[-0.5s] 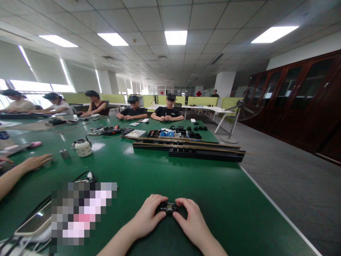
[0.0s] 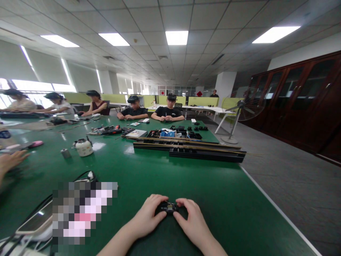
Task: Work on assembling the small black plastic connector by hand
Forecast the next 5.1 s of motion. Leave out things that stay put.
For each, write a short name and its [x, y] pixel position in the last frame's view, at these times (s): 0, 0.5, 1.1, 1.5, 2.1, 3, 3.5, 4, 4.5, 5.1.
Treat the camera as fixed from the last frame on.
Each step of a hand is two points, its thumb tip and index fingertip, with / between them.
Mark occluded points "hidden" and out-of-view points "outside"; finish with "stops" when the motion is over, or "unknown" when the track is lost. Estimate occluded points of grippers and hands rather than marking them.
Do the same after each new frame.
small metal clip: [170, 206] [170, 207] [171, 207] [171, 206] [171, 204] [173, 205] [171, 204] [175, 202] [183, 197] [185, 196]
left hand: [163, 213]/[169, 201] [162, 212]/[169, 203] [165, 219]/[170, 204] [165, 220]/[170, 204] [166, 214]/[169, 202] [164, 211]/[169, 200] stops
right hand: [178, 213]/[175, 203] [177, 212]/[175, 205] [171, 221]/[170, 212] [173, 222]/[171, 214] [174, 217]/[171, 209] [173, 216]/[172, 207] [173, 214]/[171, 207] [176, 206]/[175, 202] [183, 197]/[183, 193] [185, 196]/[186, 194]

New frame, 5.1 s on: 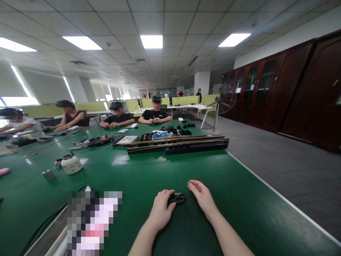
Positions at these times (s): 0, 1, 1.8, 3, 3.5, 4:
small metal clip: [189, 184] [191, 182] [178, 195] stops
right hand: [189, 183]/[189, 182] [191, 182]/[191, 180] [180, 200]/[178, 197] [182, 204]/[178, 191] [182, 202]/[178, 193] [182, 203]/[178, 195]

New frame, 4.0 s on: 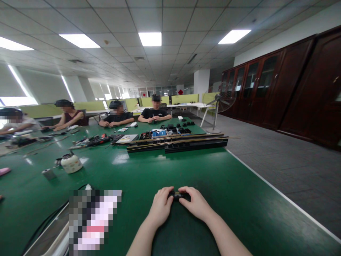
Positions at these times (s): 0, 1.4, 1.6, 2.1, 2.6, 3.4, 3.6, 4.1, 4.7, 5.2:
small metal clip: [177, 193] [179, 190] [180, 189] [183, 185] [187, 182] [188, 182] [188, 182] [187, 182] [182, 187] [178, 192]
right hand: [181, 199]/[178, 192] [181, 193]/[180, 189] [182, 192]/[181, 188] [183, 186]/[182, 182] [188, 182]/[187, 178] [189, 181]/[188, 178] [189, 181]/[188, 178] [187, 183]/[188, 178] [182, 189]/[181, 186] [180, 195]/[178, 191]

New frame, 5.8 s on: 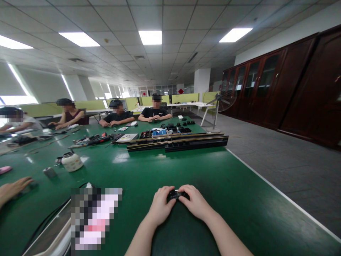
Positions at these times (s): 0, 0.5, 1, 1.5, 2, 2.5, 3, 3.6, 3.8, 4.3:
right hand: [180, 197]/[177, 194] [182, 201]/[176, 194] [182, 199]/[178, 187] [182, 197]/[178, 186] [180, 194]/[181, 184] [180, 195]/[180, 187] [182, 200]/[178, 192] [182, 202]/[178, 196] stops

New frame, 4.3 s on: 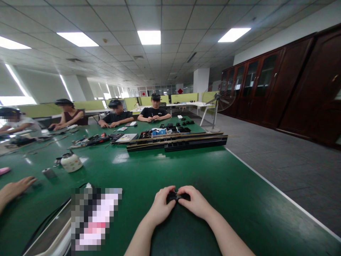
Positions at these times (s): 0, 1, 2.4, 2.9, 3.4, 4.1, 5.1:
small metal clip: [177, 193] [183, 186] [188, 181] [186, 182] [178, 193] stops
right hand: [181, 201]/[177, 196] [182, 189]/[183, 184] [189, 181]/[190, 178] [186, 183]/[186, 180] [180, 198]/[177, 194] [181, 202]/[177, 198] [183, 199]/[179, 188]

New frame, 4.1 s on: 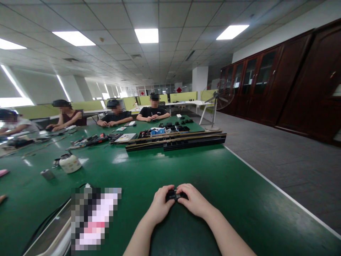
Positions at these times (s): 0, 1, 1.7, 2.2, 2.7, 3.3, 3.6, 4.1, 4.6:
right hand: [180, 200]/[176, 196] [182, 198]/[178, 187] [183, 197]/[179, 185] [182, 198]/[178, 186] [184, 197]/[178, 187] [185, 194]/[179, 185] [186, 193]/[179, 185] [186, 192]/[179, 186] [183, 190]/[178, 186]

